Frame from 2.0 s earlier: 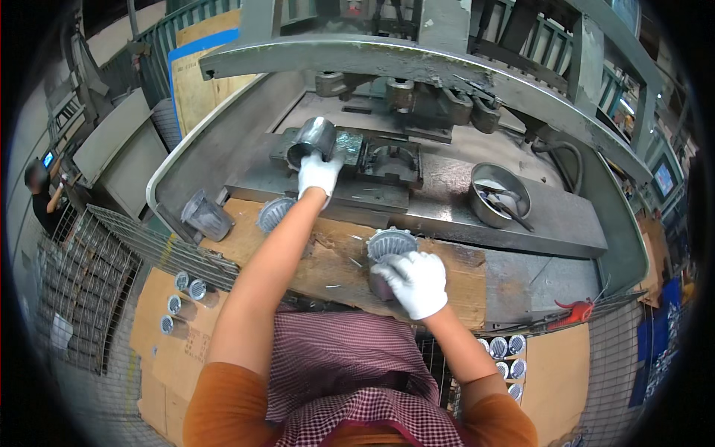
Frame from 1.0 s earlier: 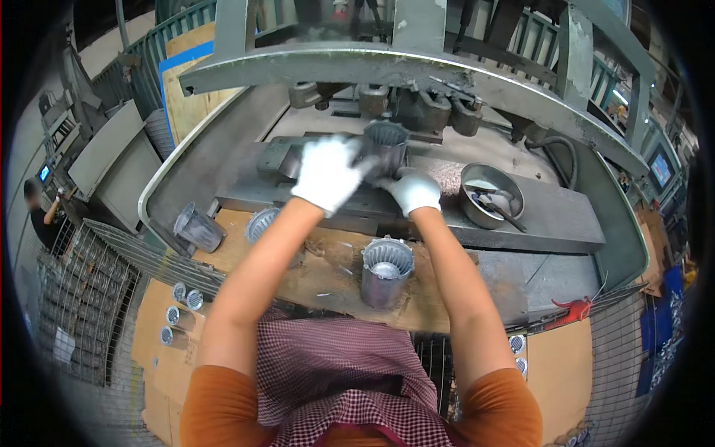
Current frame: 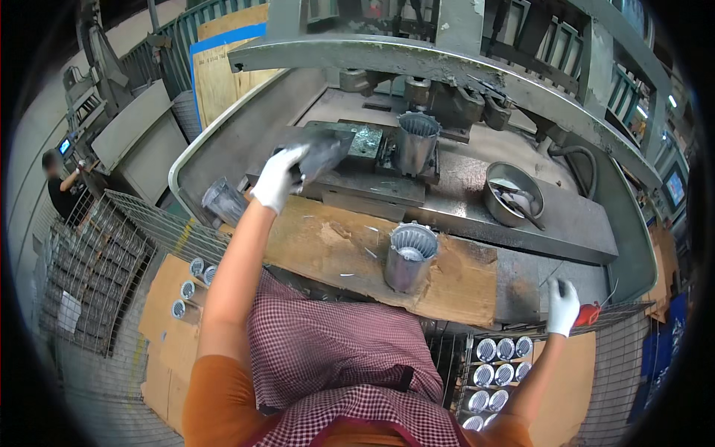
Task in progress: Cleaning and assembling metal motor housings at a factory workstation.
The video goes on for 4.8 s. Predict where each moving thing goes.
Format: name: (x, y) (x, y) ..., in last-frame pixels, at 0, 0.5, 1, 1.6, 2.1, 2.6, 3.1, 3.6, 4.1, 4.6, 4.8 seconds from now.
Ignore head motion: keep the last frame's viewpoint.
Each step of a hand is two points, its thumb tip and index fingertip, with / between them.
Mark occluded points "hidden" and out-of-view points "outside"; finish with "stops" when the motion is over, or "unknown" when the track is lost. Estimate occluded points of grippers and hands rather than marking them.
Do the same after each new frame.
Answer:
finned metal motor housing: (410, 257) (410, 257) (410, 257) (453, 272) (444, 273) (443, 273) (435, 273) (448, 275) (397, 253) stops
finned metal motor housing: (316, 154) (329, 138) (328, 145) stops
red air blow gun: (587, 314) (587, 314) (587, 313) (489, 314) (465, 318) (467, 315) (452, 316) (477, 313) (604, 300) (584, 310) (584, 310)
left hand: (300, 150)/(311, 150) (350, 158)/(332, 152) (377, 221)/(355, 184) (463, 291)/(474, 266) (450, 295)/(455, 271) (440, 295)/(446, 267) (431, 299)/(435, 272) (450, 297)/(448, 273) (389, 271)/(376, 246) (393, 270)/(378, 245) (397, 270)/(383, 246)
right hand: (553, 281)/(557, 282) (559, 290)/(557, 302) (589, 304)/(602, 311) (471, 321)/(480, 311) (449, 325)/(456, 310) (451, 323)/(460, 320) (438, 325)/(454, 323) (462, 322)/(474, 317) (595, 290)/(603, 288) (529, 225)/(552, 213) (520, 213)/(526, 214)

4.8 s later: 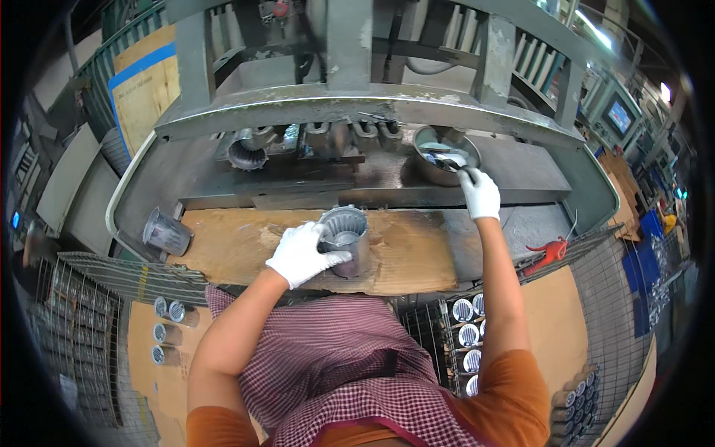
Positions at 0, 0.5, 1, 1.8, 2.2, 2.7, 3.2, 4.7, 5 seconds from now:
finned metal motor housing: (344, 240) (352, 240) (348, 241) (359, 263) (359, 271) (383, 296) (516, 327) hidden hidden
dark-handled brush: (454, 167) (358, 123) (439, 102) (457, 165) stops
left hand: (345, 257)/(325, 236) (351, 260)/(328, 236) (350, 259)/(330, 235) (347, 293)/(337, 261) (345, 305)/(336, 270) (343, 332)/(354, 256) (483, 307)/(491, 272) (490, 270)/(487, 252) (209, 198)/(195, 190)
right hand: (459, 172)/(465, 172) (371, 133)/(373, 127) (441, 107)/(443, 102) (471, 173)/(486, 168) (434, 241)/(426, 235) (438, 275)/(383, 270) (530, 327)/(525, 325) (538, 256)/(544, 248) (514, 226)/(514, 228)

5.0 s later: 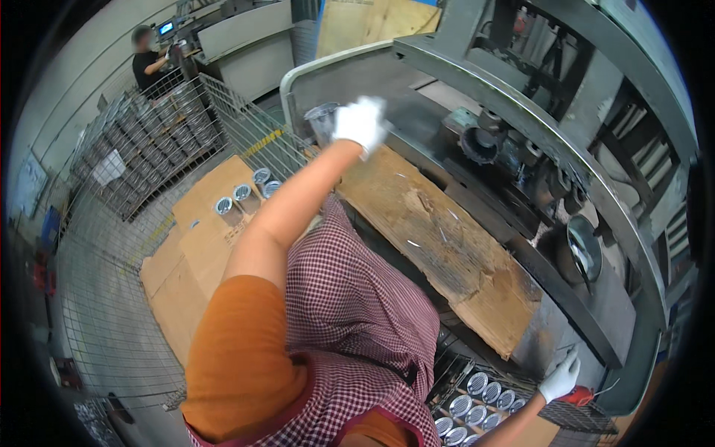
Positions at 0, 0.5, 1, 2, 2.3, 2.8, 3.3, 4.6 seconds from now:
finned metal motor housing: (324, 123) (414, 176) (432, 202) stops
finned metal motor housing: (228, 211) (228, 211) (228, 211) (234, 228) (242, 239) (244, 247) (241, 240) (341, 130)
finned metal motor housing: (246, 198) (246, 198) (246, 198) (256, 221) (259, 226) (267, 235) (272, 239) (353, 150)
left hand: (392, 131)/(383, 116) (425, 187)/(421, 180) (306, 165)/(300, 157) (259, 233)/(248, 225) (243, 223)/(241, 214) (250, 234)/(253, 231) (253, 237)/(254, 237) (357, 123)/(372, 119)
right hand: (574, 350)/(571, 353) (581, 346)/(586, 348) unknown

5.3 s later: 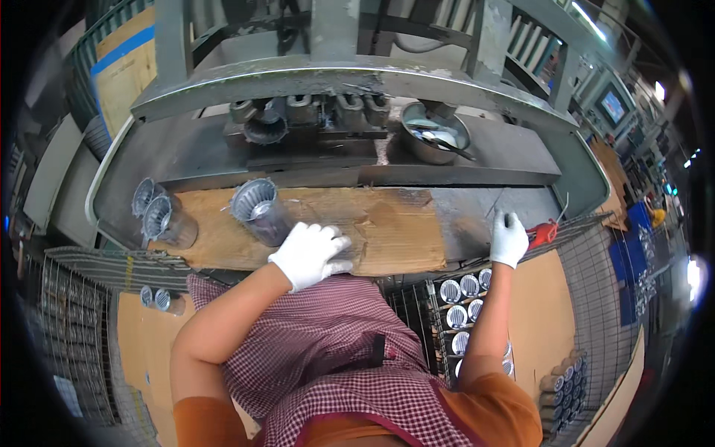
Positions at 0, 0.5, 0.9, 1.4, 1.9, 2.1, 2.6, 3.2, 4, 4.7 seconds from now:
finned metal motor housing: (332, 117) (332, 117) (332, 117) (332, 117) (332, 117) (332, 117) (332, 117) (332, 117) (358, 151) (343, 217)
finned metal motor housing: (266, 124) (266, 124) (266, 124) (266, 124) (266, 124) (266, 124) (266, 124) (266, 124) (266, 124) (255, 106)
left hand: (348, 270)/(346, 244) (340, 272)/(338, 248) (347, 265)/(346, 239) (341, 273)/(341, 250) (339, 275)/(337, 253) (341, 276)/(336, 253) (351, 257)/(350, 229) (343, 276)/(340, 251) (294, 174)/(285, 163) (269, 117)/(258, 119)
right hand: (499, 209)/(505, 225) (500, 210)/(505, 228) (500, 211)/(505, 227) (497, 211)/(502, 228) (499, 210)/(503, 228) (498, 211)/(503, 228) (499, 210)/(503, 227) (492, 206)/(500, 205) (345, 126)/(364, 127) (356, 178)/(367, 169)

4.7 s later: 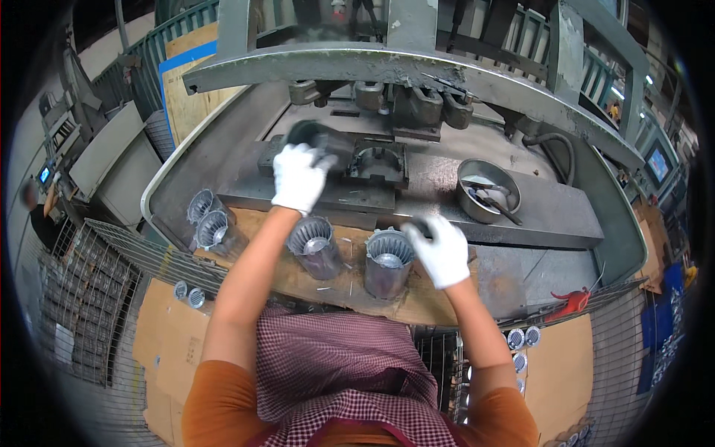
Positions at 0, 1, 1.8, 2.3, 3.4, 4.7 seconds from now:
finned metal motor housing: (387, 263) (387, 263) (387, 263) (387, 263) (433, 271) (422, 282)
finned metal motor housing: (318, 145) (379, 155) stops
finned metal motor housing: (315, 247) (315, 252) (289, 146) (298, 145) (292, 157) (292, 157)
red air blow gun: (572, 302) (572, 302) (572, 302) (572, 302) (479, 323) (445, 327)
left hand: (331, 159)/(320, 158) (341, 242)/(325, 244) (294, 145)/(292, 145) (322, 166)/(302, 167) (443, 293)/(452, 264) (419, 303)/(422, 282)
right hand: (405, 230)/(417, 222) (386, 182)/(399, 184) (538, 279)/(540, 291) (542, 283)/(542, 292) (465, 330)/(475, 317) (431, 338)/(447, 332)

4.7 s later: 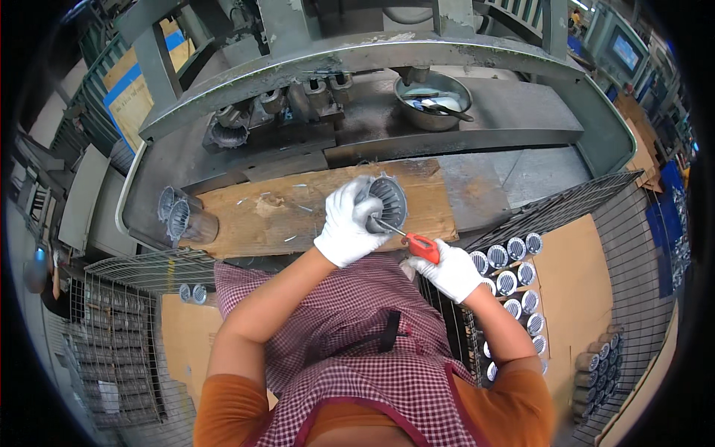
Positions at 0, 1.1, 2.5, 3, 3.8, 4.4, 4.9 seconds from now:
finned metal motor housing: (382, 206) (336, 198) (339, 198) (339, 198) (338, 206) (332, 219) (388, 258)
red air blow gun: (421, 247) hidden (555, 198) stops
dark-handled brush: (447, 111) (447, 111) (333, 87) (408, 47) (450, 107) (443, 108) (443, 108)
left hand: (389, 228)/(379, 204) (328, 214)/(309, 169) (327, 205)/(313, 171) (323, 205)/(309, 169) (329, 242)/(315, 220) (324, 257)/(309, 226) (328, 273)/(323, 204)
right hand: (409, 261)/(430, 253) (534, 180)/(563, 173) (358, 99)/(360, 91) (406, 52)/(407, 48) (464, 109)/(469, 107) (422, 189)/(423, 178) (441, 221)/(385, 220)

